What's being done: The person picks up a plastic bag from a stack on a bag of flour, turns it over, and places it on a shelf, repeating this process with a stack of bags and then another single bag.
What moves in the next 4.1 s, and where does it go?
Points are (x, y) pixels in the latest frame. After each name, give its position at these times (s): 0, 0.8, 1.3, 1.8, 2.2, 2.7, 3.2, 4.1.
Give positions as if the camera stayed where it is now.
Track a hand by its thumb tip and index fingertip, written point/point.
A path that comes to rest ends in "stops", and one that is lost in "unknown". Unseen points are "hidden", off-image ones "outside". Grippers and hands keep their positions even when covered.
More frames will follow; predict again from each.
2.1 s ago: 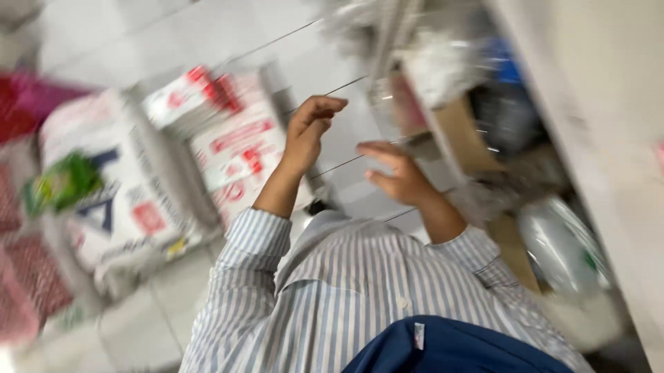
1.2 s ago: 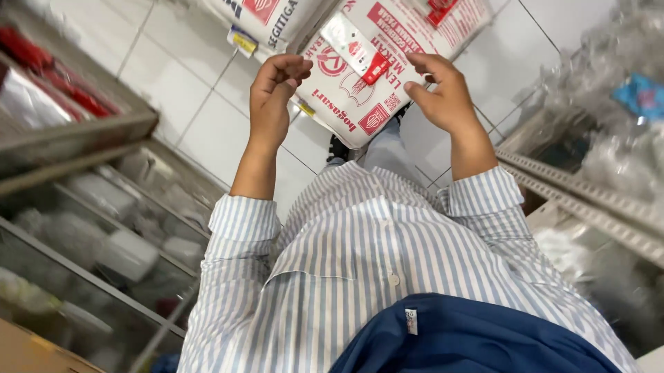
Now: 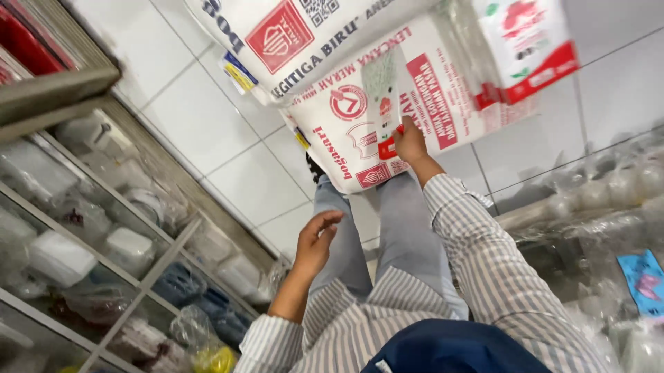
narrow white and red Tomat plastic bag pack: (382, 104) outside outside outside outside outside outside outside
left hand: (331, 229)/(338, 215) outside outside outside outside outside outside outside
right hand: (394, 132)/(399, 123) outside outside outside outside outside outside outside

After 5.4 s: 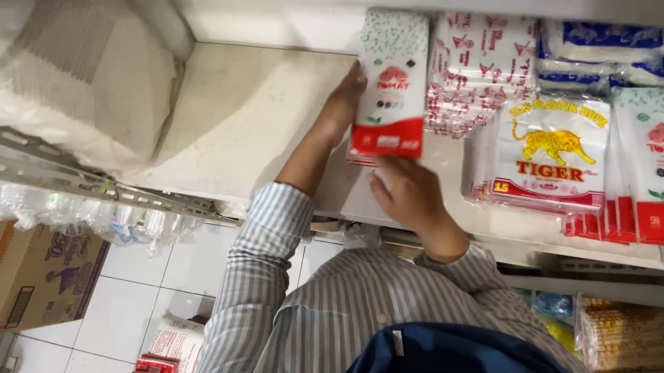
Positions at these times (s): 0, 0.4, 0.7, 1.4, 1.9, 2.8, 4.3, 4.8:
narrow white and red Tomat plastic bag pack: (391, 83) (395, 177) stops
left hand: (363, 78)/(361, 61) (323, 181)/(324, 153) (186, 288)/(193, 261) outside outside outside outside outside/(61, 372)
right hand: (370, 177)/(373, 158) (350, 229)/(342, 207) (331, 294)/(302, 271) outside outside (177, 354)/(168, 359) outside outside

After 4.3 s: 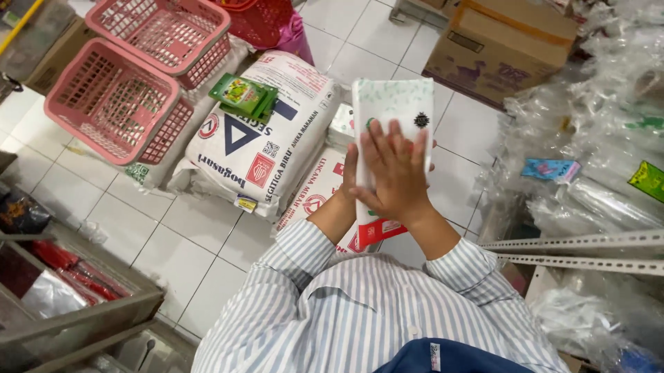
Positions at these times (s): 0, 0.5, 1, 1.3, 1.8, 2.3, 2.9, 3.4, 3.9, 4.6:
white and red Tomat plastic bag pack: (392, 155) (530, 192) (649, 234) (621, 239) outside outside outside outside outside outside
left hand: (347, 144)/(386, 126) (506, 197)/(515, 168) (615, 245)/(616, 184) (642, 274)/(656, 227) (656, 310)/(648, 243) outside outside outside outside outside
right hand: (355, 182)/(371, 132) (499, 232)/(521, 178) outside/(610, 201) outside/(595, 205) (663, 298)/(647, 250) outside outside outside outside outside

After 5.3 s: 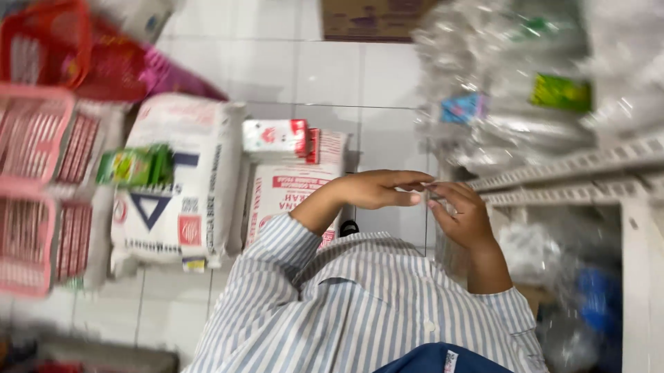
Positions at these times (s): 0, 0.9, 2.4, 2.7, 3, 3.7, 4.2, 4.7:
white and red Tomat plastic bag pack: (274, 136) (274, 136) (280, 127) (287, 118) (250, 81) (249, 35) (296, 61) (343, 45)
left hand: (419, 200)/(432, 178) outside (271, 145)/(268, 144) (253, 139)/(260, 136) (210, 111)/(229, 101) (220, 51)/(251, 31) (280, 54)/(304, 43) (326, 38)/(356, 30)
right hand: (432, 202)/(432, 187) (272, 102)/(263, 100) (294, 131)/(283, 115) (291, 114)/(291, 115) (269, 79)/(257, 86) (252, 104)/(240, 62) (266, 45)/(278, 3) (323, 88)/(356, 46)

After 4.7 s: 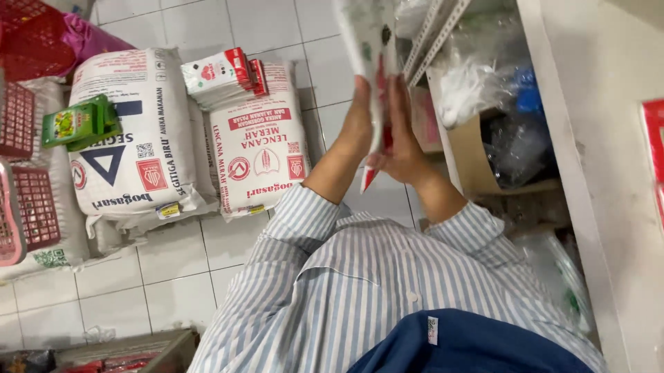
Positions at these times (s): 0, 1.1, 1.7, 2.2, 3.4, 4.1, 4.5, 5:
white and red Tomat plastic bag pack: (373, 83) outside outside outside hidden hidden hidden hidden
white and red Tomat plastic bag pack: (215, 72) (215, 72) (215, 72) (215, 72) (215, 72) (215, 72) (215, 72) (193, 100)
left hand: (352, 81)/(378, 57) (650, 57)/(654, 57) outside outside (284, 119)/(306, 107) (151, 138)/(175, 125) (143, 118)/(165, 115) (174, 135)/(194, 136)
right hand: (372, 150)/(394, 81) (590, 137)/outside outside outside (371, 143)/(358, 129) (225, 94)/(212, 89) (211, 90)/(209, 91) (219, 97)/(216, 79)

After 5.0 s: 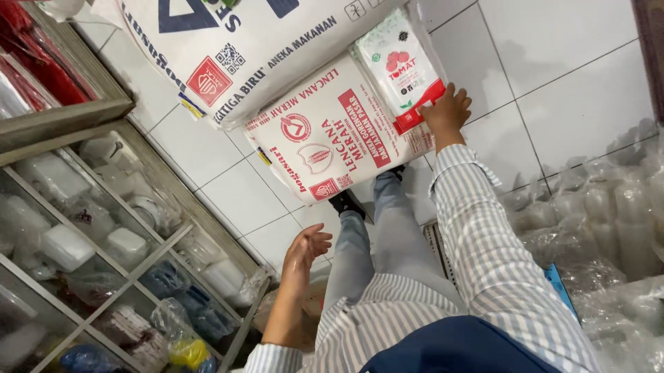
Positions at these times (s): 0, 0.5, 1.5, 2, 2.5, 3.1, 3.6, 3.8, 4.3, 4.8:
white and red Tomat plastic bag pack: (400, 68) (393, 87) outside outside outside outside outside outside outside outside
left hand: (303, 237)/(322, 226) (319, 235)/(333, 224) outside outside outside outside outside outside outside outside
right hand: (420, 110)/(452, 85) (411, 123)/(418, 108) outside outside outside outside outside outside outside outside

